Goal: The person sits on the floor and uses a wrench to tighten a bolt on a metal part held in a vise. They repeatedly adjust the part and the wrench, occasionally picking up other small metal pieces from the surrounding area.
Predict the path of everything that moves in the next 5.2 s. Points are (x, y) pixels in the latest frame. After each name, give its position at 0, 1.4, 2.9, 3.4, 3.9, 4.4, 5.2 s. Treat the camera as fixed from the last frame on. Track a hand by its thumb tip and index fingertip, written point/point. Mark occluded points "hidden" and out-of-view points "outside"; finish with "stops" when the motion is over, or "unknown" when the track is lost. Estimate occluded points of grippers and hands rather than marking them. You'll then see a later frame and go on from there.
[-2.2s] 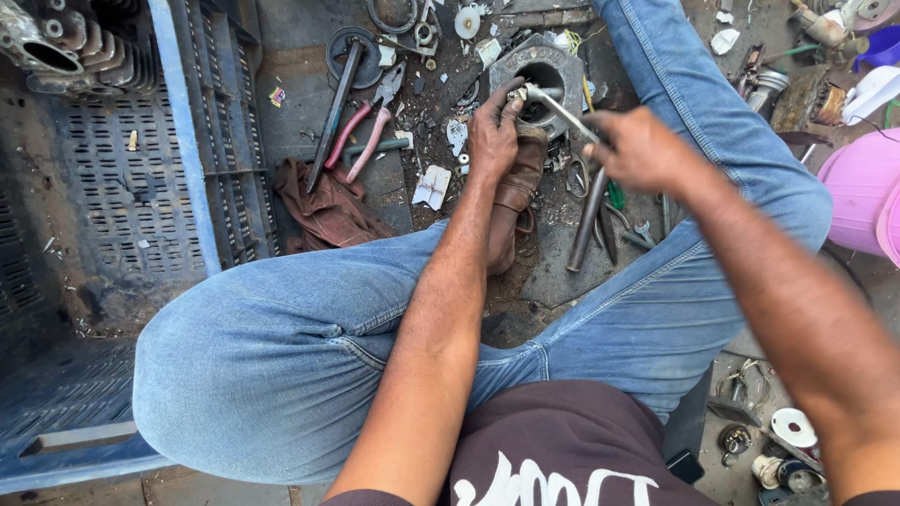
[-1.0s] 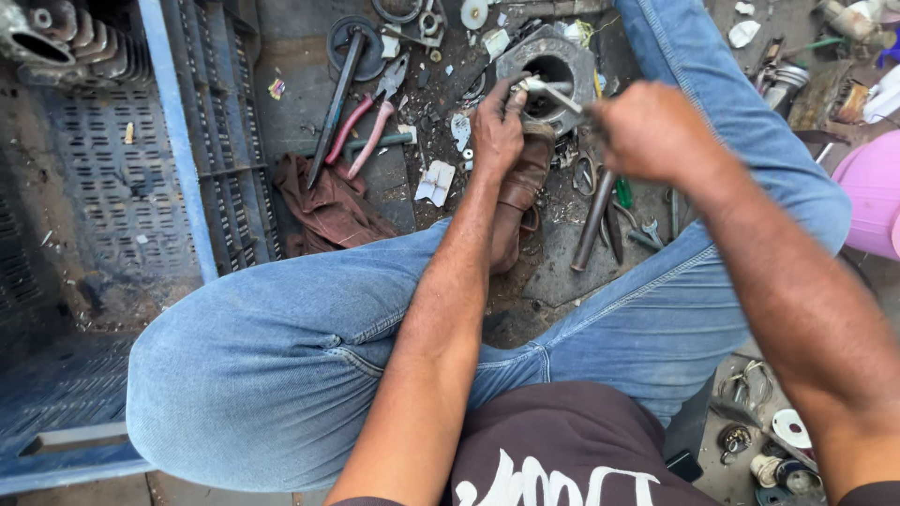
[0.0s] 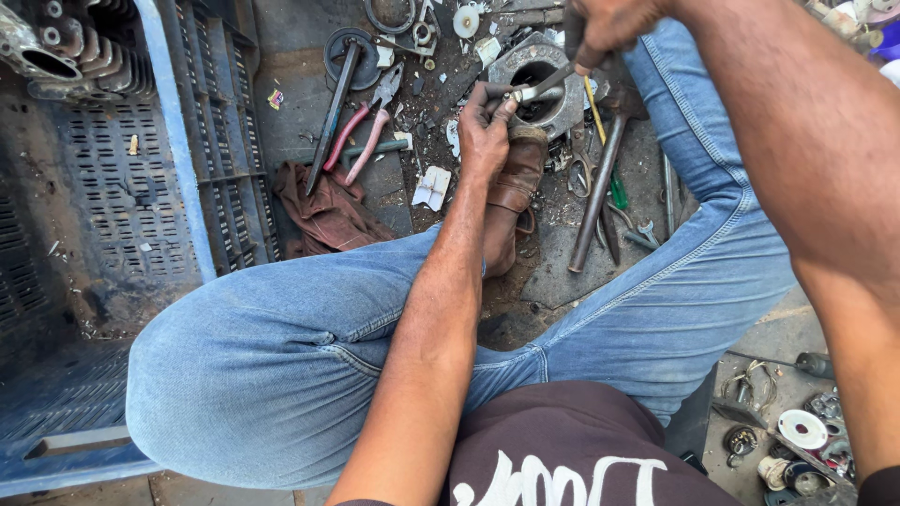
silver double-ended ring wrench: (574, 66) (553, 141) (580, 182) (564, 165) (555, 151) (558, 145) (545, 160)
right hand: (584, 75)/(581, 57) (573, 166)/(565, 145) (575, 192)/(590, 172) (563, 180)/(566, 154) (553, 158)/(551, 129) (559, 155)/(551, 126) (538, 164)/(545, 123)

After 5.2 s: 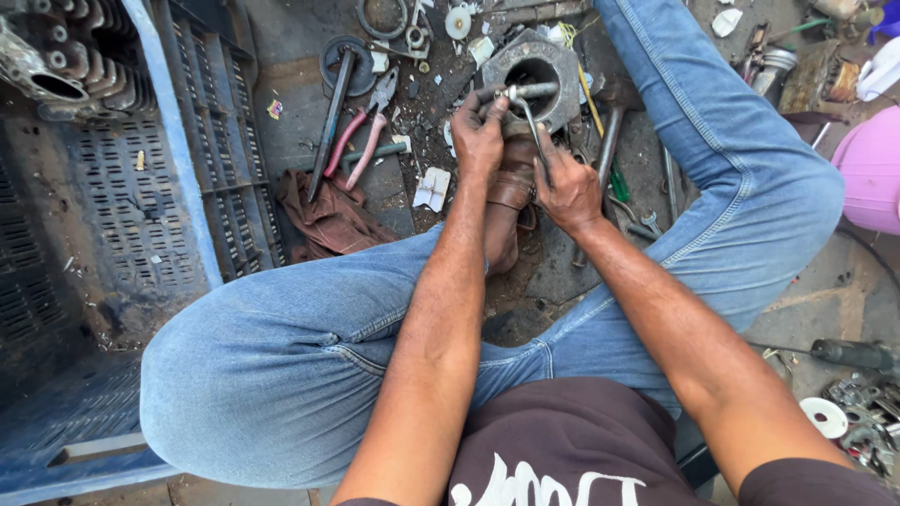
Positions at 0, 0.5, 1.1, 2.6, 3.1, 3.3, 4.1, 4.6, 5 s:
silver double-ended ring wrench: (543, 156) (567, 131) (565, 104) (552, 128) (542, 142) (544, 151) (565, 144) (560, 157) (576, 171)
right hand: (537, 160)/(541, 118) (563, 138)/(557, 108) (555, 117)/(543, 92) (570, 147)/(553, 116) (547, 166)/(546, 122) (543, 162)/(546, 129) (565, 163)/(563, 153) (559, 163)/(557, 161) (594, 165)/(567, 158)

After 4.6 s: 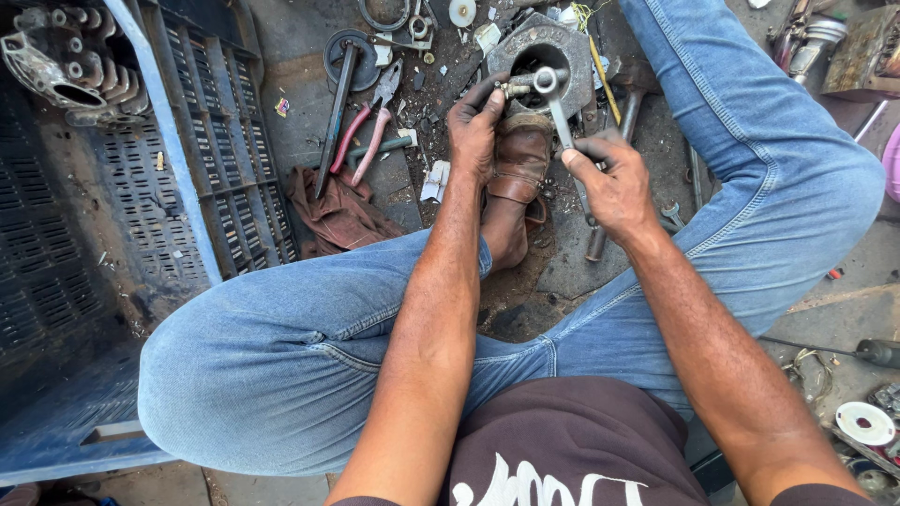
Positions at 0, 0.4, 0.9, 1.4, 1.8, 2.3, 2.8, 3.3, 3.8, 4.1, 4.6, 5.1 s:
silver double-ended ring wrench: (568, 148) (581, 164) (566, 149) (560, 155) (558, 143) (569, 112) (560, 132) (561, 137) (553, 134) (548, 138) (557, 137) (577, 97)
left hand: (501, 92)/(505, 76) (506, 87)/(507, 71) (511, 85)/(505, 65) stops
right hand: (566, 154)/(566, 152) (599, 158)/(572, 150) (570, 159)/(566, 145) (559, 148)/(549, 139) (552, 137)/(545, 141) (549, 107)/(566, 130) (547, 135)/(562, 136) (547, 136)/(563, 137) (550, 148)/(562, 134) (543, 152)/(557, 120) (552, 147)/(566, 147) (564, 106)/(597, 120)

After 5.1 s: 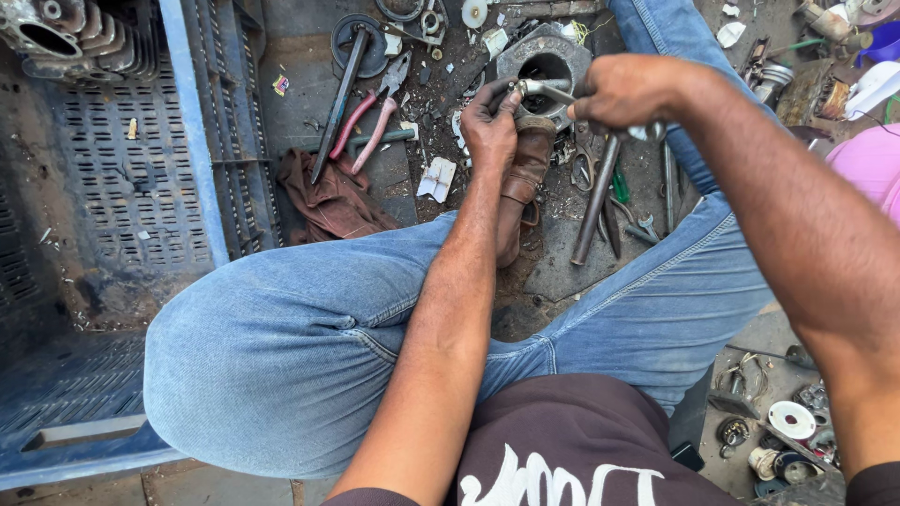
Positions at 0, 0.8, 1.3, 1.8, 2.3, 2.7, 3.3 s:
silver double-ended ring wrench: (582, 107) (567, 130) (569, 134) (573, 127) (580, 112) (569, 128) (555, 143)
right hand: (570, 114)/(598, 131) (567, 144)/(586, 154) (561, 142)/(580, 145) (569, 135)/(585, 135) (576, 117)/(596, 118) (576, 136)/(591, 138) (557, 152)/(564, 129)

